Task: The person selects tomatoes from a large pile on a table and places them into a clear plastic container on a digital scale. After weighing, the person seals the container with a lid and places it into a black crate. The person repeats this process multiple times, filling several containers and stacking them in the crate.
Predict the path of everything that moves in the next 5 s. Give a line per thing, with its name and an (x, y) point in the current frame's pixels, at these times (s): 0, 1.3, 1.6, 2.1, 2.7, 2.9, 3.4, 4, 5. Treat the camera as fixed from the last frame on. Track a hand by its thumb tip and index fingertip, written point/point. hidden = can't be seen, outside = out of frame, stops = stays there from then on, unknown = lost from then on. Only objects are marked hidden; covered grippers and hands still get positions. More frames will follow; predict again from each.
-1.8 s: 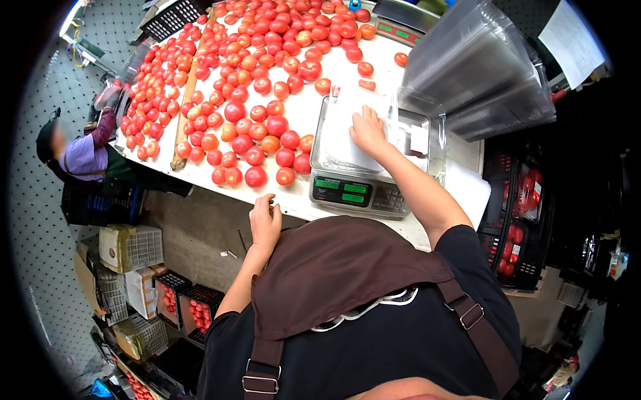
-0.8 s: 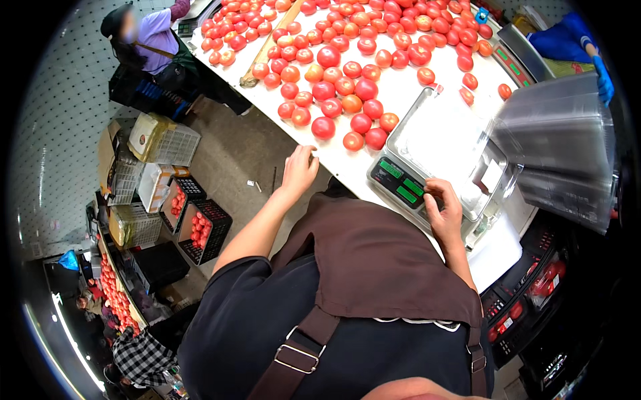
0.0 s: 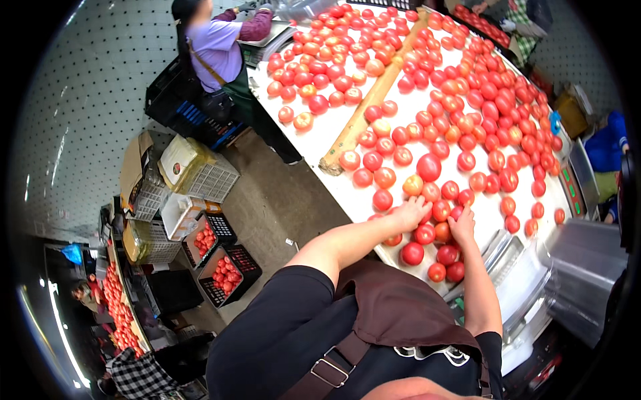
red tomato: (423, 213) (506, 304) (498, 298) stops
red tomato: (459, 214) (540, 267) stops
red tomato: (412, 254) (412, 254) (412, 254) (420, 250) (456, 288) (456, 293) (455, 279) (458, 263) (518, 281)
left hand: (417, 223)/(431, 202) (496, 313)/(513, 302) (466, 289)/(473, 281) (416, 263)/(423, 237) (429, 177)/(426, 155) (433, 181)/(430, 151) (425, 186)/(432, 166) (428, 80)/(406, 76) (395, 101)/(406, 111)
right hand: (453, 218)/(468, 203) (532, 268)/(548, 258) (532, 288)/(540, 279) (443, 272)/(450, 259) (474, 279)/(458, 272) (476, 287)/(461, 277) (477, 272)/(455, 264) (478, 258)/(457, 250) (512, 284)/(528, 280)

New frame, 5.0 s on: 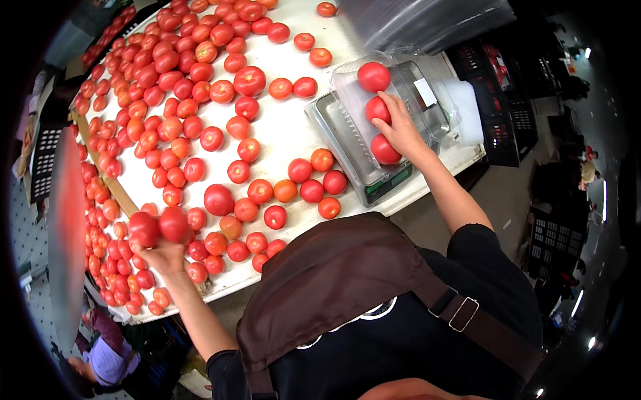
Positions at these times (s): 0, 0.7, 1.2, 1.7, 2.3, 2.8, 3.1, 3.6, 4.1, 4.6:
clear plastic clamshell container: (379, 108) (379, 108) (379, 108) (379, 108) (379, 108) (379, 108) (382, 117) (381, 113) (411, 107) (394, 108)
red tomato: (386, 149) (386, 149) (386, 149) (386, 149) (386, 149) (386, 149) (386, 149) (386, 149) (381, 138) (377, 129)
red tomato: (378, 110) (381, 114) (381, 114) (381, 114) (381, 114) (381, 114) (381, 114) (381, 114) (390, 112) (397, 111)
red tomato: (143, 229) (427, 137) (427, 126) (397, 130) (400, 130) (400, 130) (400, 130) (400, 130) (432, 105) (425, 117)
red tomato: (174, 224) (396, 204) (352, 198) (356, 191) (365, 106) (347, 97) (347, 97) (347, 97) (357, 99) (365, 102)
left hand: (136, 237)/(148, 214) (378, 184)/(397, 180) (326, 192)/(350, 177) (341, 188)/(349, 171) (377, 114)/(359, 88) (334, 134)/(325, 125) (354, 142)/(346, 147) (355, 147)/(352, 153) (403, 152)/(398, 144) (363, 136)/(353, 147)
right hand: (378, 119)/(383, 94) (433, 144)/(418, 118) (427, 138)/(421, 106) (400, 143)/(393, 118) (423, 126)/(424, 110) (459, 127)/(458, 121) (462, 101)/(447, 105) (453, 107)/(449, 106) (417, 152)/(414, 132) (438, 119)/(438, 111)

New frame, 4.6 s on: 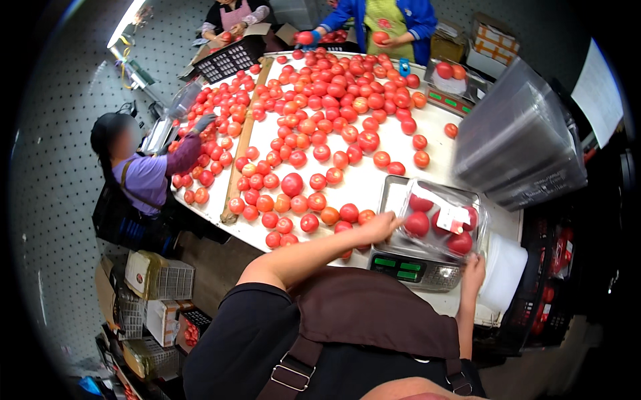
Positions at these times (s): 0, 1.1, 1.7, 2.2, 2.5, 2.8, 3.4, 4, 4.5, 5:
red tomato: (417, 224) (411, 221) (411, 221) (411, 221) (411, 221) (411, 221) (411, 221) (410, 220) (424, 227) (430, 226)
red tomato: (435, 184) (435, 184) (435, 184) (435, 184) (435, 184) (435, 184) (435, 184) (463, 212) (461, 210) (459, 204)
red tomato: (441, 222) (435, 219) (435, 219) (435, 219) (435, 219) (435, 219) (435, 219) (435, 218) (442, 220) (470, 238)
red tomato: (460, 242) (456, 237) (456, 237) (456, 237) (456, 237) (456, 237) (456, 237) (454, 236) (466, 232) (471, 221)
red tomato: (422, 199) (416, 197) (416, 197) (416, 197) (416, 197) (416, 197) (416, 197) (418, 198) (414, 206) (411, 214)
strip of clear tape: hidden hidden (472, 272) (449, 319) (448, 316) (439, 313) (447, 321) (412, 260) hidden hidden
left hand: (403, 219)/(393, 225) (374, 229)/(375, 234) (391, 230)/(394, 233) (450, 293)/(445, 295) (462, 293)/(456, 296) (453, 287)/(453, 287) (470, 287)/(468, 286) (420, 203)/(406, 178) (409, 204)/(410, 215) (412, 213)/(420, 222)
right hand: (473, 256)/(479, 252) (491, 272)/(490, 274) (468, 271)/(471, 278) (441, 340)/(436, 346) (433, 339)/(427, 346) (430, 332)/(425, 337) (433, 336)/(426, 341) (413, 271)/(407, 280) (436, 269)/(430, 275) (484, 234)/(470, 232)

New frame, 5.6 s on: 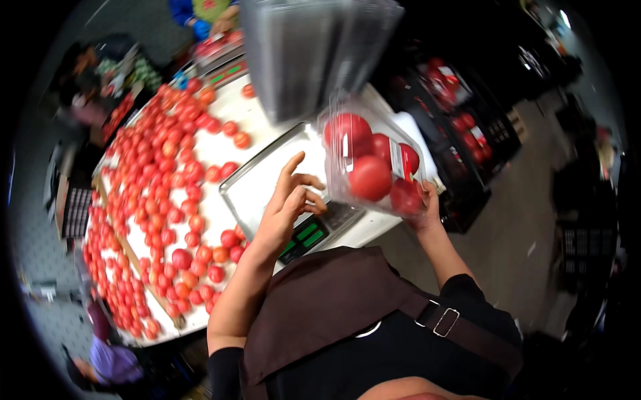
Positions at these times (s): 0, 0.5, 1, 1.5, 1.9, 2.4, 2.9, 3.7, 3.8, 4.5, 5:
clear plastic clamshell container: (373, 162) (451, 96) (435, 87) (435, 87) (435, 87) (435, 87) (435, 87) (435, 87) (435, 87) hidden hidden
red tomato: (370, 177) (445, 92) hidden hidden hidden hidden hidden hidden hidden hidden hidden
red tomato: (407, 196) (467, 124) hidden hidden hidden hidden hidden hidden hidden hidden hidden
red tomato: (348, 135) (444, 74) hidden hidden hidden hidden hidden hidden hidden hidden hidden
clear plastic clamshell container: hidden hidden outside outside outside (298, 160) (290, 177) (273, 193) (273, 193) (282, 178) (269, 181)
white foam liner sheet: hidden (405, 152) (405, 152) (405, 152) (405, 152) (405, 152) (397, 151) (296, 154) (274, 175) (274, 184) (270, 181)
left hand: (306, 189)/(303, 159) (273, 220)/(269, 207) (260, 251)/(259, 244) (257, 272)/(257, 267) (260, 269)/(259, 263) (248, 222)/(245, 216) (257, 227)/(252, 223) (261, 247)/(247, 240) (283, 236)/(267, 225) (302, 221)/(290, 209) (210, 290)/(199, 288)
right hand: (425, 181)/(404, 176) (481, 119)/(470, 116) (406, 44)/(410, 35) (312, 2)/(315, 7) outside (307, 214)/(300, 209) (402, 157)/(404, 148) (296, 151)/(294, 146) (270, 173)/(268, 167) (267, 187)/(252, 169) (241, 265)/(232, 262)

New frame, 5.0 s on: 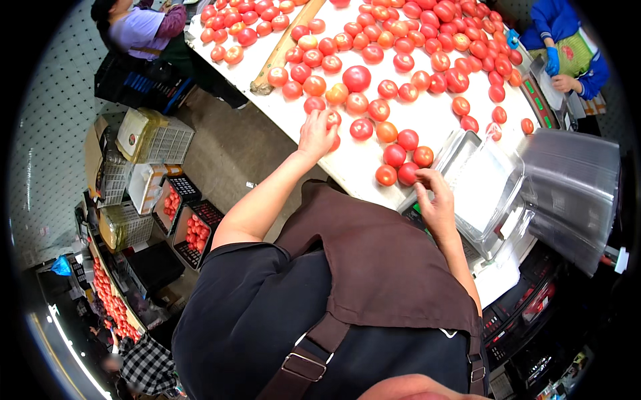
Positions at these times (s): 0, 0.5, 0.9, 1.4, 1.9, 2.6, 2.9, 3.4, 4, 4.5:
large red tomato: (357, 78) (362, 80) (358, 86) (358, 88) (358, 88) (362, 86) (352, 58) (308, 9) (313, 10) (316, 11)
large oval red tomato: hidden hidden hidden hidden hidden hidden hidden hidden (412, 13) (430, 28)
left hand: (337, 126)/(334, 113) (370, 91)/(363, 68) (356, 103)/(352, 76) (299, 80)/(292, 68) (306, 75)/(304, 71) (367, 89)/(362, 74) (337, 37)/(361, 53) (315, 6)/(307, 1) (327, 9)/(324, 3) (437, 34)/(425, 20)
right hand: (420, 185)/(420, 174) (393, 165)/(394, 157) (389, 152)/(388, 148) (413, 143)/(427, 137) (402, 127)/(405, 130) (415, 142)/(422, 141) (415, 142)/(422, 140) (413, 142)/(420, 141) (410, 144)/(417, 143) (407, 146)/(415, 144)

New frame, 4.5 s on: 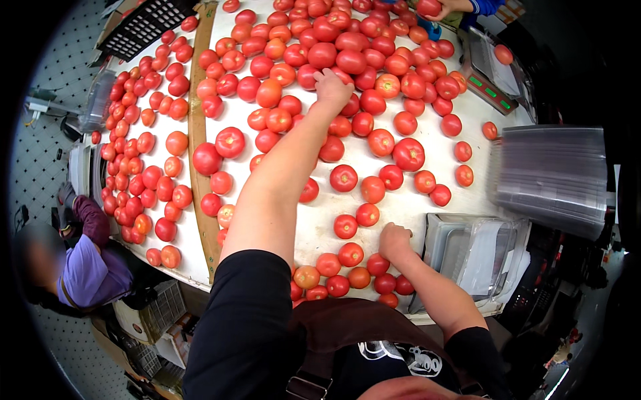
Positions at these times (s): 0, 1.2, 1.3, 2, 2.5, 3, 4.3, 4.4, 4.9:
large oval red tomato: (339, 80) (368, 194) (356, 164) stops
red tomato: hidden (359, 139) (359, 139) (355, 141) (353, 143) (337, 308) (471, 303) (468, 296) (486, 286)
red tomato: hidden (357, 106) (357, 106) (361, 104) (363, 114) (343, 288) (489, 291) stops
left hand: (352, 86)/(327, 73) (370, 188)/(371, 175) (369, 158)/(365, 154) (362, 122)/(352, 92) (353, 109)/(364, 120) (325, 274)/(350, 281) (457, 302)/(462, 291) (462, 299)/(467, 279) (490, 286)/(484, 260)
right hand: (387, 244)/(392, 232) (385, 240)/(388, 235) (385, 239)/(388, 234) (384, 242)/(386, 236) (383, 241)/(386, 235) (372, 252)/(378, 237) (478, 285)/(486, 269) (472, 284)/(477, 268) (472, 283)/(481, 266)

